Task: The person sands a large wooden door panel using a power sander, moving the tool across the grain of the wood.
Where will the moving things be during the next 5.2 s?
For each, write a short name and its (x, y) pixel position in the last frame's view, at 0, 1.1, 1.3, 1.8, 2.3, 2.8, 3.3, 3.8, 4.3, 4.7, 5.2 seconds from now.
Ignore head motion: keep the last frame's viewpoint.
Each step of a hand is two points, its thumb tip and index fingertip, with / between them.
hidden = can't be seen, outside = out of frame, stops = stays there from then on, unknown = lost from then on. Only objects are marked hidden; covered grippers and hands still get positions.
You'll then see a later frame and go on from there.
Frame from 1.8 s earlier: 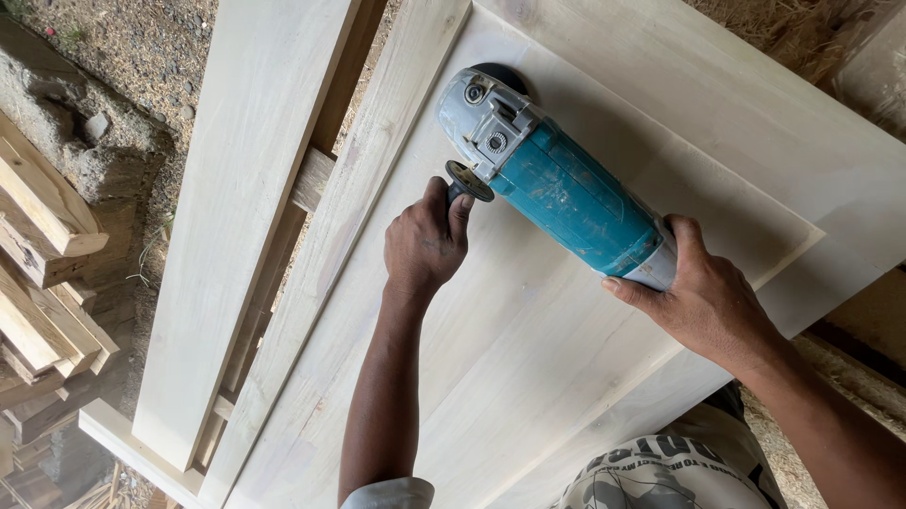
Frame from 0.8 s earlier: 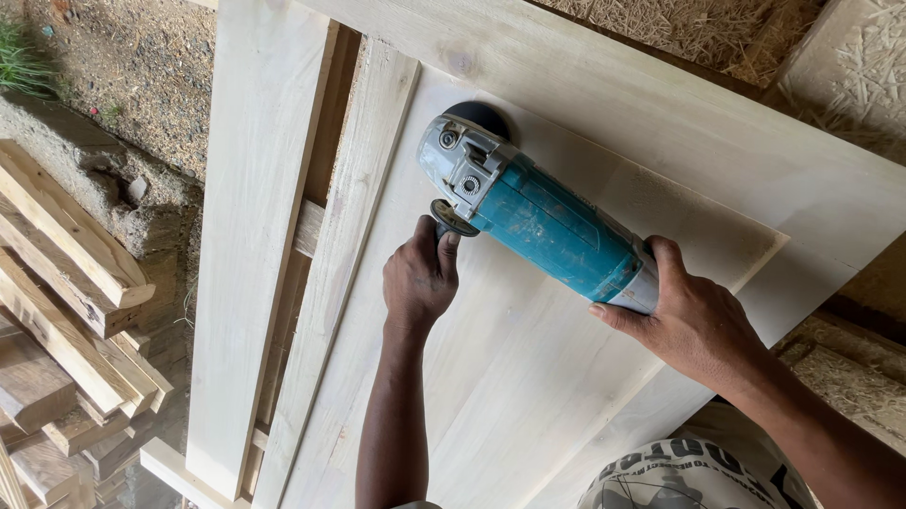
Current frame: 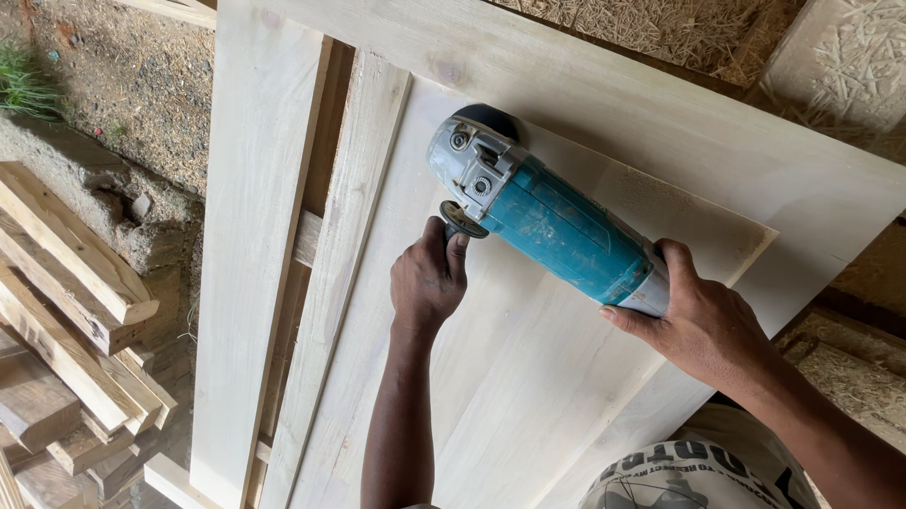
teal and silver power sander: (546, 219) (660, 288) (686, 268) (609, 337) (512, 432) (480, 480) (505, 458) (546, 390) (507, 440) (492, 483) (511, 436)
left hand: (470, 227)/(450, 245) (581, 292)/(549, 305) (600, 268)/(567, 278) (538, 357)/(516, 366) (456, 467)/(447, 472) outside (471, 492)/(459, 502) (484, 421)/(473, 419) (459, 475)/(450, 476) outside (471, 470)/(462, 477)
right hand: (609, 313)/(660, 246) (724, 390)/(775, 327) (747, 375)/(800, 316) (694, 424)/(733, 352) (598, 493)/(612, 417) outside/(557, 459) outside/(598, 445) (636, 462)/(666, 390) (591, 503)/(610, 427) outside/(578, 469) (600, 500)/(612, 426)

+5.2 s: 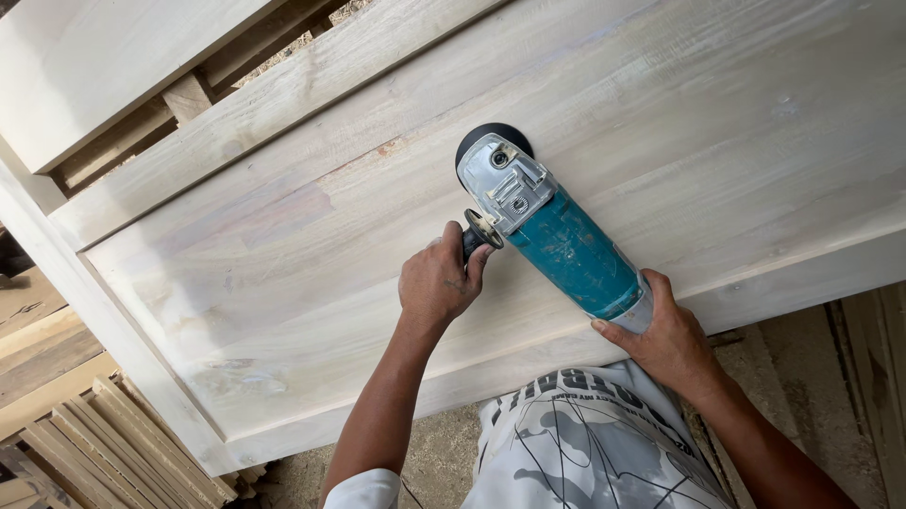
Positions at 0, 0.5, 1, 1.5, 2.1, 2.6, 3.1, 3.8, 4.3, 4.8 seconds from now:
teal and silver power sander: (552, 238) (628, 196) (689, 183) (561, 218) (398, 266) (414, 254) (450, 224) (548, 195) (444, 234) (374, 240)
left hand: (491, 248)/(461, 256) (565, 190)/(527, 197) (619, 168)/(577, 173) (484, 227)/(458, 234) (345, 295)/(325, 303) (362, 280)/(342, 290) (390, 247)/(369, 259) (473, 204)/(448, 209) (383, 257)/(360, 265) (318, 265)/(298, 276)
right hand: (599, 329)/(643, 275) (656, 291)/(703, 250) (697, 287)/(744, 250) (601, 307)/(645, 260) (461, 338)/(492, 277) (472, 328)/(506, 266) (513, 302)/(550, 241) (594, 289)/(641, 238) (502, 313)/(540, 257) (435, 316)/(470, 251)

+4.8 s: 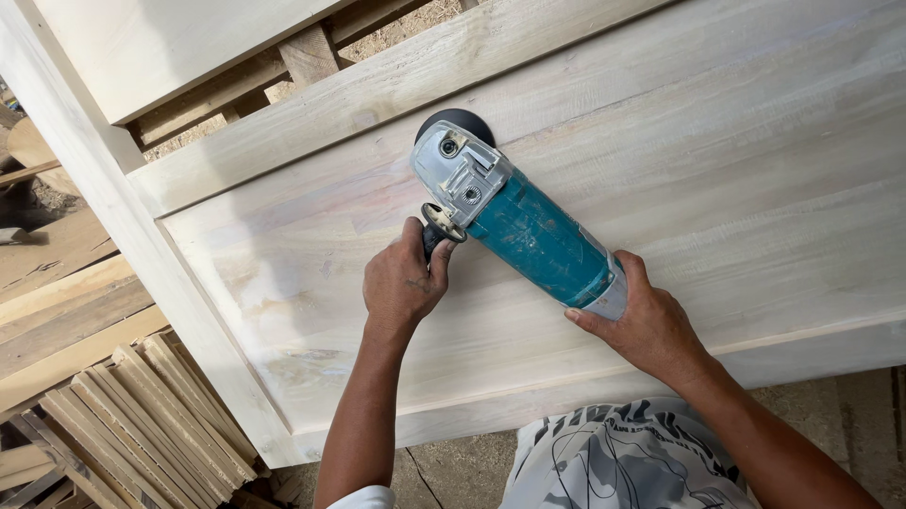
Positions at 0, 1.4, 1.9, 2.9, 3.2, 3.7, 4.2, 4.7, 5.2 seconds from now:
teal and silver power sander: (518, 223) (723, 130) (793, 118) (669, 145) (704, 112) (757, 80) (834, 60) (867, 62) (709, 134)
left hand: (452, 240)/(424, 247) (651, 124)/(605, 135) (728, 95)/(676, 100) (602, 155)/(563, 163) (632, 120)/(589, 130) (680, 88)/(637, 100) (762, 56)/(712, 68) (802, 48)/(745, 59) (642, 145)/(603, 155)
right hand: (575, 316)/(617, 253) (746, 243)/(796, 197) (781, 238)/(837, 201) (709, 256)/(756, 200) (738, 224)/(791, 167) (785, 194)/(839, 138) (846, 182)/(900, 141) (864, 185)/outside (749, 240)/(790, 186)

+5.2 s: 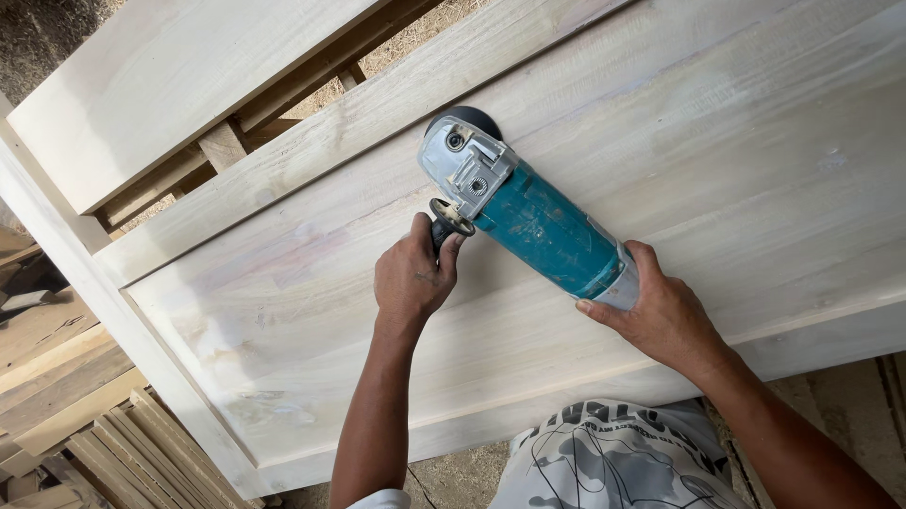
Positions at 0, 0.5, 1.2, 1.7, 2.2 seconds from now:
teal and silver power sander: (527, 215) (570, 224) (699, 191) (570, 271) (439, 304)
left hand: (462, 235)/(433, 247) (504, 238)/(472, 247) (619, 192)/(578, 197) (501, 288)/(475, 292) (382, 326)/(368, 334)
right hand: (584, 309)/(627, 247) (618, 323)/(668, 263) (722, 296)/(772, 256) (621, 356)/(667, 302) (498, 378)/(529, 315)

